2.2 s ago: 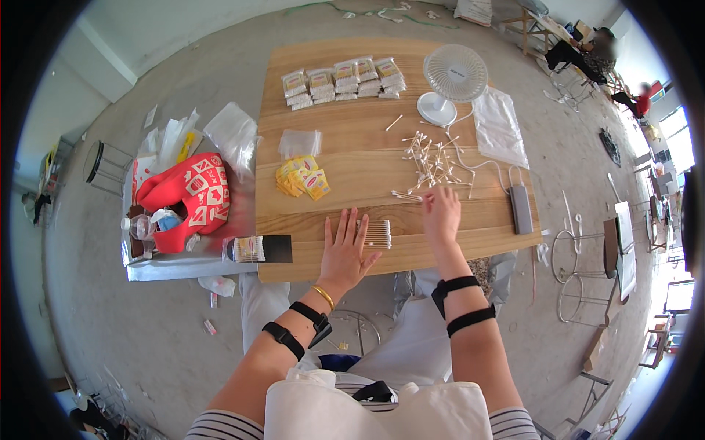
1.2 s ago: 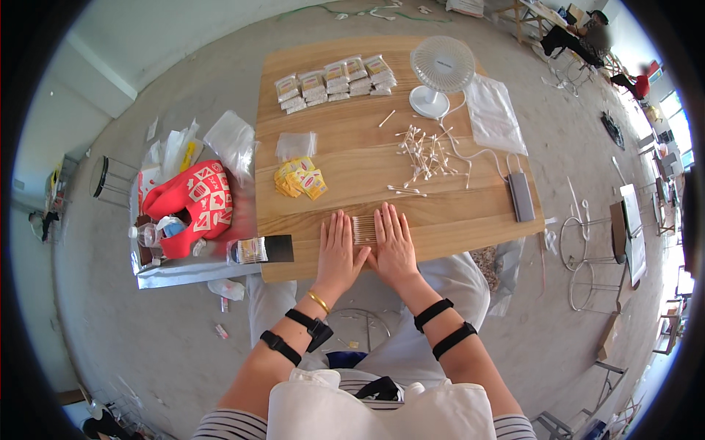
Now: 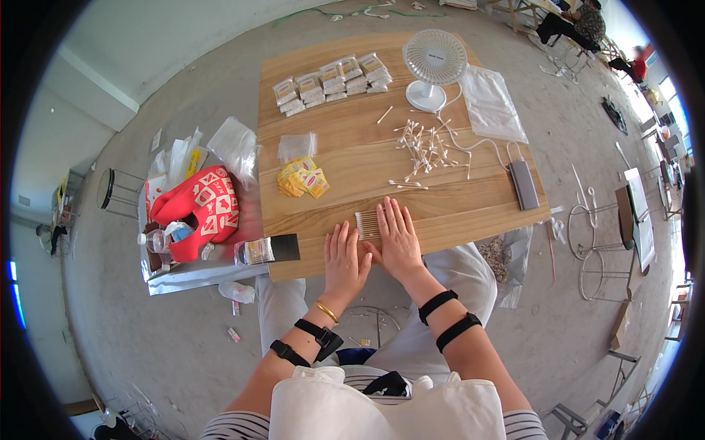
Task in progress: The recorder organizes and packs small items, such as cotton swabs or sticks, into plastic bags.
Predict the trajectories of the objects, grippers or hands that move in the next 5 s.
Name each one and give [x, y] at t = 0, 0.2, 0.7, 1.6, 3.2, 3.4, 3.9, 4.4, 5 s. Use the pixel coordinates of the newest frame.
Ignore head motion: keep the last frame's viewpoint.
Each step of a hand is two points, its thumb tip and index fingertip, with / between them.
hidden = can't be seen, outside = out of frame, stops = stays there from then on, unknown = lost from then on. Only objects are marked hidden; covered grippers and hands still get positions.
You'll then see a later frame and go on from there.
bunch of cotton swabs: [370, 223] [370, 223] [370, 224] [371, 225] [371, 227] [375, 226] [310, 242] [297, 243] [282, 245]
small clear bag with yellow label and swabs: [256, 252] [256, 252] [256, 252] [256, 252] [256, 252] [256, 252] [262, 251] [272, 250] [268, 249]
left hand: [370, 255]/[355, 230] [371, 253]/[355, 229] [373, 251]/[355, 224] [381, 246]/[359, 214] [378, 242]/[352, 211] [383, 241]/[354, 208] [253, 244]/[241, 231] [256, 232]/[266, 247] [247, 231]/[255, 247]

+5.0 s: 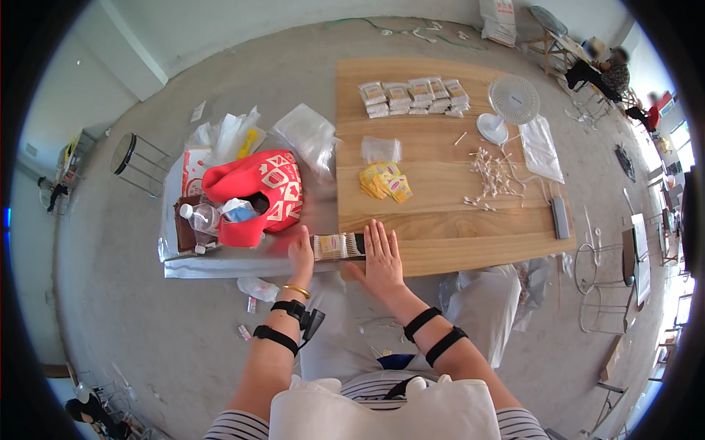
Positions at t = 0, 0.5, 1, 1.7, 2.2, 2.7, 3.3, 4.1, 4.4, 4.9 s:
left hand: [304, 225]/[307, 243] [312, 225]/[312, 231] [351, 231]/[343, 216] [470, 239]/[471, 207] [450, 263]/[452, 231] [458, 252]/[460, 220] [448, 260]/[454, 233] [455, 247]/[455, 216] [454, 248]/[452, 217] [457, 242]/[453, 212]
right hand: [347, 264]/[369, 226] [347, 266]/[361, 229] [465, 219]/[475, 204] [477, 198]/[485, 199] [468, 218]/[471, 217] [467, 187]/[485, 182] [458, 222]/[461, 220] [464, 209]/[465, 202] [459, 223]/[462, 218] [467, 217]/[468, 216]

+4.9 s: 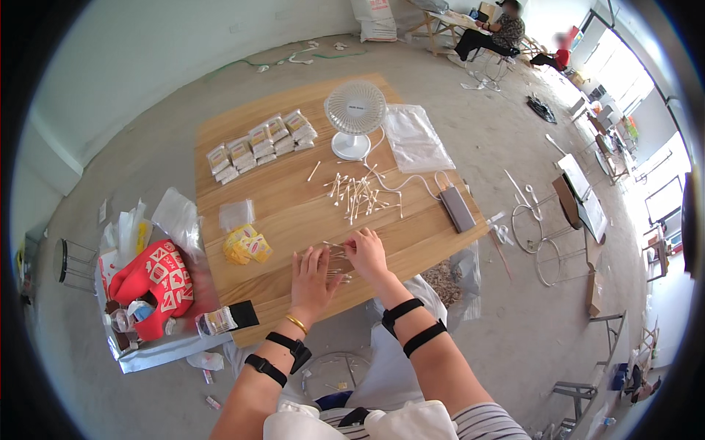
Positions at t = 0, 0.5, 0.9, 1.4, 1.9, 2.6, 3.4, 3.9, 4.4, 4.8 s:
bunch of cotton swabs: [337, 264] [338, 262] [333, 266] [326, 269] [325, 270] [324, 269] [320, 271] [316, 275] [312, 277] [319, 275]
left hand: [340, 276]/[326, 248] [339, 273]/[324, 245] [335, 283]/[316, 253] [331, 287]/[317, 254] [332, 287]/[319, 252] [329, 288]/[302, 253] [338, 292]/[308, 259] [329, 294]/[307, 261] [304, 276]/[281, 252] [336, 298]/[309, 267]
right hand: [347, 245]/[348, 244] [347, 243]/[349, 241] [336, 245]/[335, 241] [342, 250]/[335, 239] [339, 250]/[331, 239] [339, 251]/[330, 241] [352, 252]/[343, 242] [321, 261]/[311, 247] [325, 261]/[316, 247] [329, 259]/[328, 254]

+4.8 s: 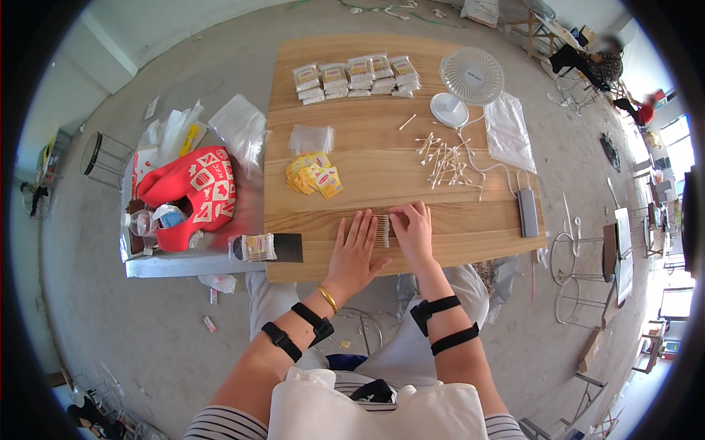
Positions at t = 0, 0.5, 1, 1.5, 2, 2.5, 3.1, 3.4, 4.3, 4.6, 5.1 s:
bunch of cotton swabs: [379, 230] [379, 232] [377, 233] [366, 234] [366, 234] [291, 244] [281, 244] [276, 244] hidden hidden hidden
left hand: [389, 258]/[373, 218] [388, 259]/[373, 219] [383, 258]/[371, 219] [367, 248]/[343, 209] [345, 250]/[321, 219] [239, 226]/[244, 235] [243, 223]/[252, 240] [241, 224]/[248, 240] [247, 243]/[254, 241] [258, 243]/[261, 240] [254, 242]/[260, 241]
right hand: [395, 216]/[395, 211] [389, 212]/[391, 213] [385, 246]/[395, 212] [365, 250]/[381, 215] [362, 249]/[378, 214] [298, 258]/[304, 224] [268, 264]/[282, 225] [276, 267]/[292, 225] [269, 258]/[276, 231] [258, 253]/[267, 233] [270, 258]/[259, 251]

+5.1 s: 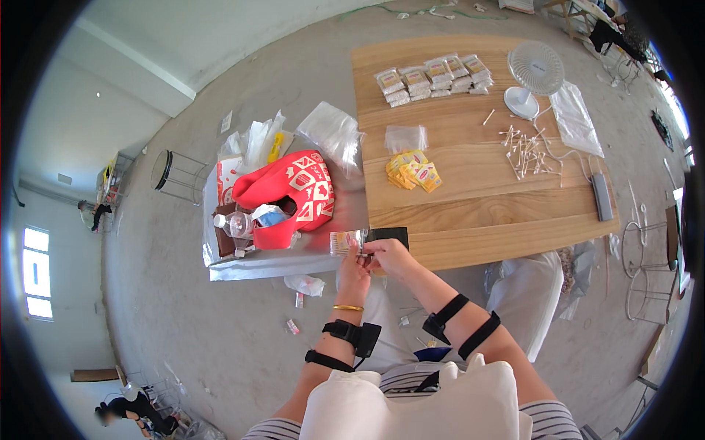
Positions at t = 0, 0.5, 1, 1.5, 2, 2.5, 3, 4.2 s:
small clear bag with yellow label and swabs: [347, 241] [322, 241] [339, 274] [388, 365] [401, 401] [417, 394] [424, 392] [434, 365]
left hand: [351, 241]/[356, 240] [327, 242]/[328, 236] [324, 283]/[322, 254] [405, 357]/[404, 338] [422, 380]/[426, 361] [435, 381]/[440, 354] [440, 382]/[446, 355] [425, 342]/[429, 328]
right hand: [368, 255]/[356, 249] [343, 252]/[339, 243] [361, 277]/[365, 268] [426, 370]/[415, 371] [428, 409]/[416, 418] [445, 400]/[438, 400] [470, 388]/[467, 391] [459, 349]/[464, 335]

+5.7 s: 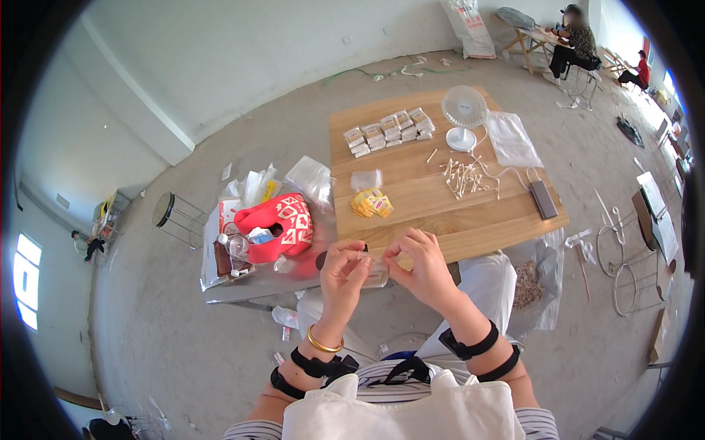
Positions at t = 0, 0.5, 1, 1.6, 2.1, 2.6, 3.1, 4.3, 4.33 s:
small clear bag with yellow label and swabs: [373, 272] [387, 251] [396, 238] [396, 241] [390, 226] [383, 152] [363, 124] stops
left hand: [367, 260]/[368, 257] [371, 252]/[374, 254] [394, 247]/[390, 252] [397, 252]/[390, 256] [389, 237]/[386, 243] [373, 239]/[367, 248] [374, 244]/[368, 251] [384, 256]/[382, 263] [385, 261]/[381, 265]
right hand: [389, 264]/[391, 257] [405, 253]/[408, 252] [406, 245]/[412, 248] [403, 260]/[416, 260] [408, 233]/[406, 239] [408, 178]/[406, 183] [386, 138]/[387, 150] [388, 265]/[389, 264] [389, 266]/[390, 265]

